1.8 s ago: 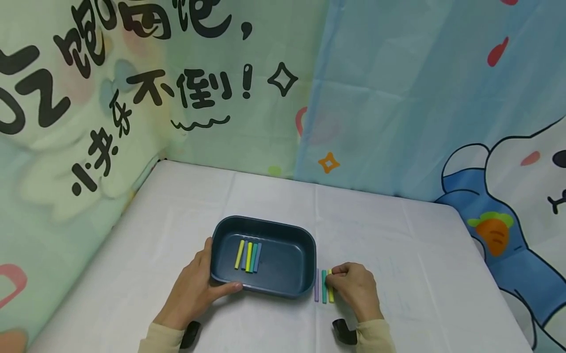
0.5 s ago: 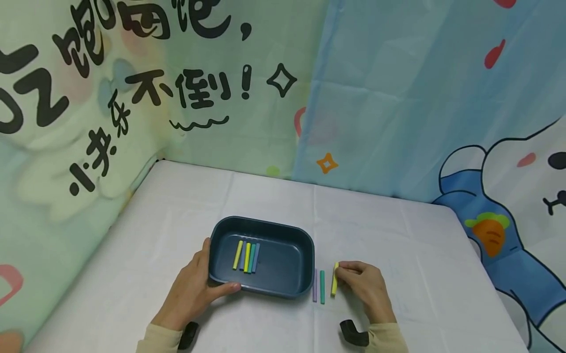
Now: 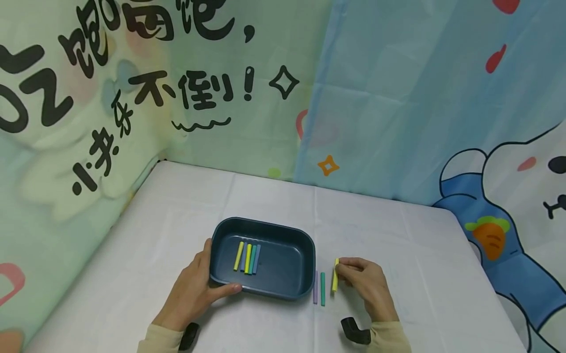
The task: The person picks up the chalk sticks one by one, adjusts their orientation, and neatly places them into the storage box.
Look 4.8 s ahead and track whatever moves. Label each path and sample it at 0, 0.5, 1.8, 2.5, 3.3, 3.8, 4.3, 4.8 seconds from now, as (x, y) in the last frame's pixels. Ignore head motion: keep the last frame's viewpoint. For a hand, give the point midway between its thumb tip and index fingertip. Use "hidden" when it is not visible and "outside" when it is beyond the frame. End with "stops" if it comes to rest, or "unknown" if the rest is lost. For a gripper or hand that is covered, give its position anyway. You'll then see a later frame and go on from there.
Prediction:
yellow chalk stick: (335, 276) (332, 269) (303, 255) (288, 248) (273, 245) (261, 249) (261, 255) (261, 257)
right hand: (352, 258) (349, 251) (323, 239) (310, 233) (297, 231) (286, 234) (287, 242) (286, 245)

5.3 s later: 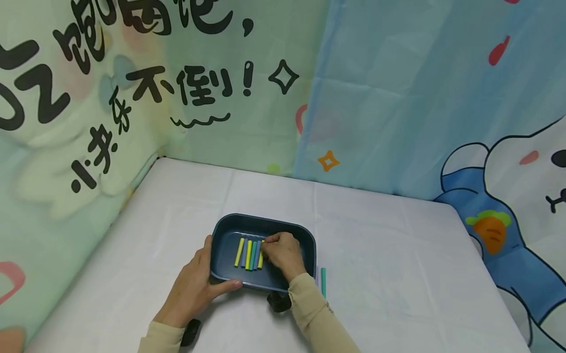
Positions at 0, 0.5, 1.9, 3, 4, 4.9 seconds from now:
yellow chalk stick: (262, 255) (282, 259) stops
right hand: (284, 240) (285, 238) (326, 230) (346, 258) (340, 261) (341, 261)

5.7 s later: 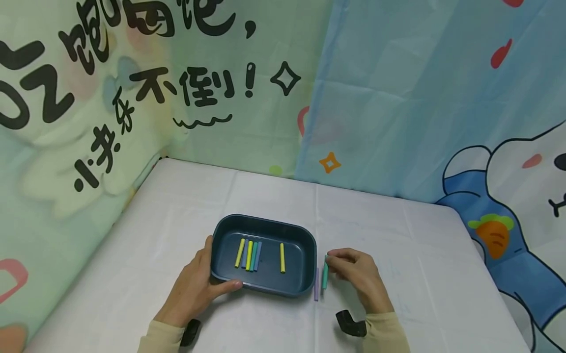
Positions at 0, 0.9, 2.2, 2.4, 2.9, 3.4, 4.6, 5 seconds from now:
green chalk stick: (325, 273) (291, 250) (265, 255) (265, 256) (263, 260) stops
right hand: (342, 250) (312, 231) (288, 236) (288, 238) (287, 241) (286, 242) (303, 237) (328, 232)

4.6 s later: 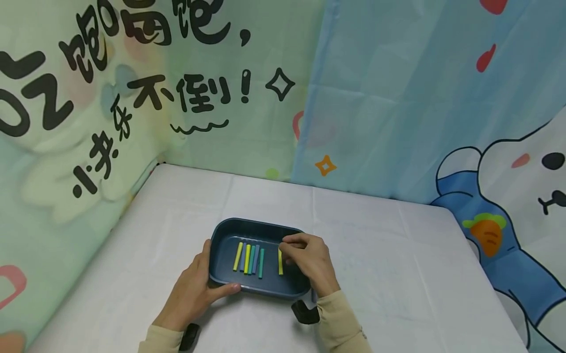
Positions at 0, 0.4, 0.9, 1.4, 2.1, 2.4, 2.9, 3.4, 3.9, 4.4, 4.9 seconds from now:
purple chalk stick: (314, 286) (314, 286) (314, 286) (314, 286) (314, 287) (314, 287) (316, 287) (319, 283) (321, 276) (316, 268) (304, 259)
right hand: (300, 239) (324, 233) (340, 241) (337, 253) (331, 263) (330, 263) (331, 263) (335, 260) (336, 254) (334, 246) (322, 238)

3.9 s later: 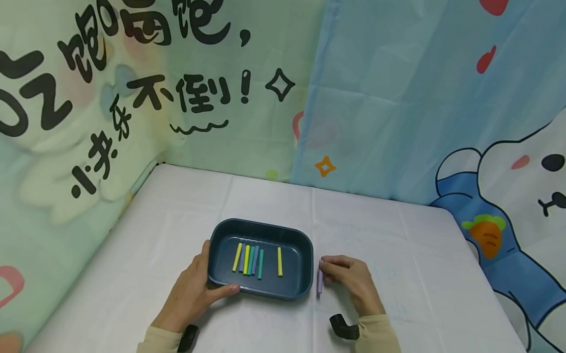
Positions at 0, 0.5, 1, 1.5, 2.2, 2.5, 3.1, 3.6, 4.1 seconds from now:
purple chalk stick: (320, 277) (316, 269) (303, 259) (285, 255) (269, 256) (268, 258) (267, 263) stops
right hand: (336, 255) (333, 247) (322, 239) (305, 234) (291, 236) (290, 239) stops

